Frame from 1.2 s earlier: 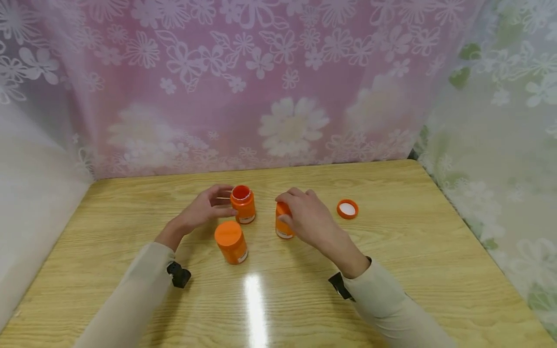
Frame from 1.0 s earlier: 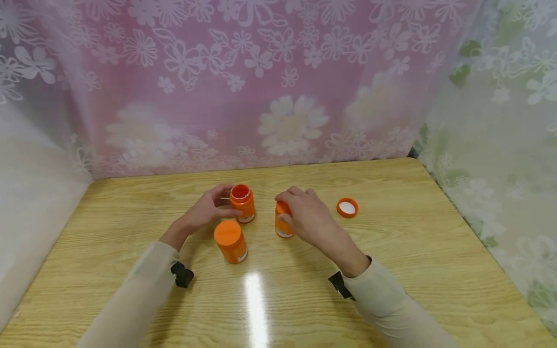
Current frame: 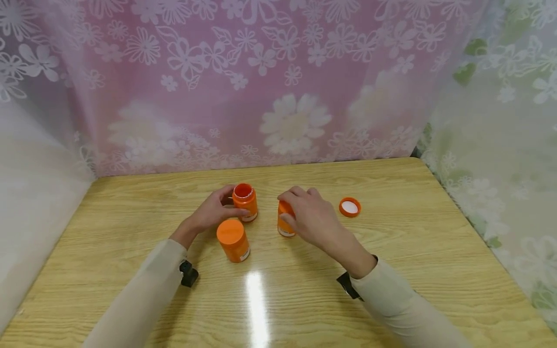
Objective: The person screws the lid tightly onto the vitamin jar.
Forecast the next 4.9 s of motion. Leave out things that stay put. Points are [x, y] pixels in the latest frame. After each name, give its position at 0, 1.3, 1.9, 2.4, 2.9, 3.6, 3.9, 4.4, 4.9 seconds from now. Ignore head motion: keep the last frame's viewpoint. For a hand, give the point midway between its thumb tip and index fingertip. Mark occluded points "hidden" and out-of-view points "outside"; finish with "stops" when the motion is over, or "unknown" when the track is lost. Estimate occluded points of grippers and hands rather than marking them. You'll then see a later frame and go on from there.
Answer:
orange jar lid with white liner: [350, 207] [347, 206] [348, 207] [348, 208] [346, 202] [320, 172] [291, 163] [251, 168] [237, 179]
right hand: [285, 208] [346, 207] [349, 209] [348, 209] [347, 201] [321, 174] [290, 158] [257, 168] [242, 180]

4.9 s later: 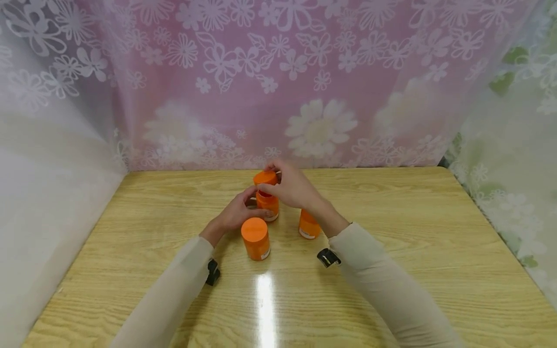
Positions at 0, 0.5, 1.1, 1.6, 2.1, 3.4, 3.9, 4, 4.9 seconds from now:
right hand: [268, 180] [268, 186] [269, 190] [269, 192] [268, 193] [266, 196] [265, 195] [265, 195] [264, 187]

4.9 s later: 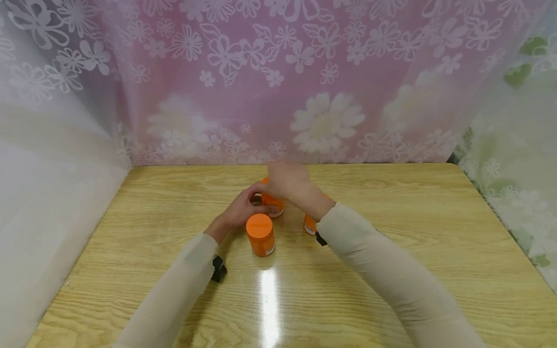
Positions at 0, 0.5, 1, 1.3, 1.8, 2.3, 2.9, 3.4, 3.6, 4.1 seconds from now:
right hand: [269, 184] [271, 193] [272, 194] [272, 193] [269, 193] [269, 187] [271, 193] stops

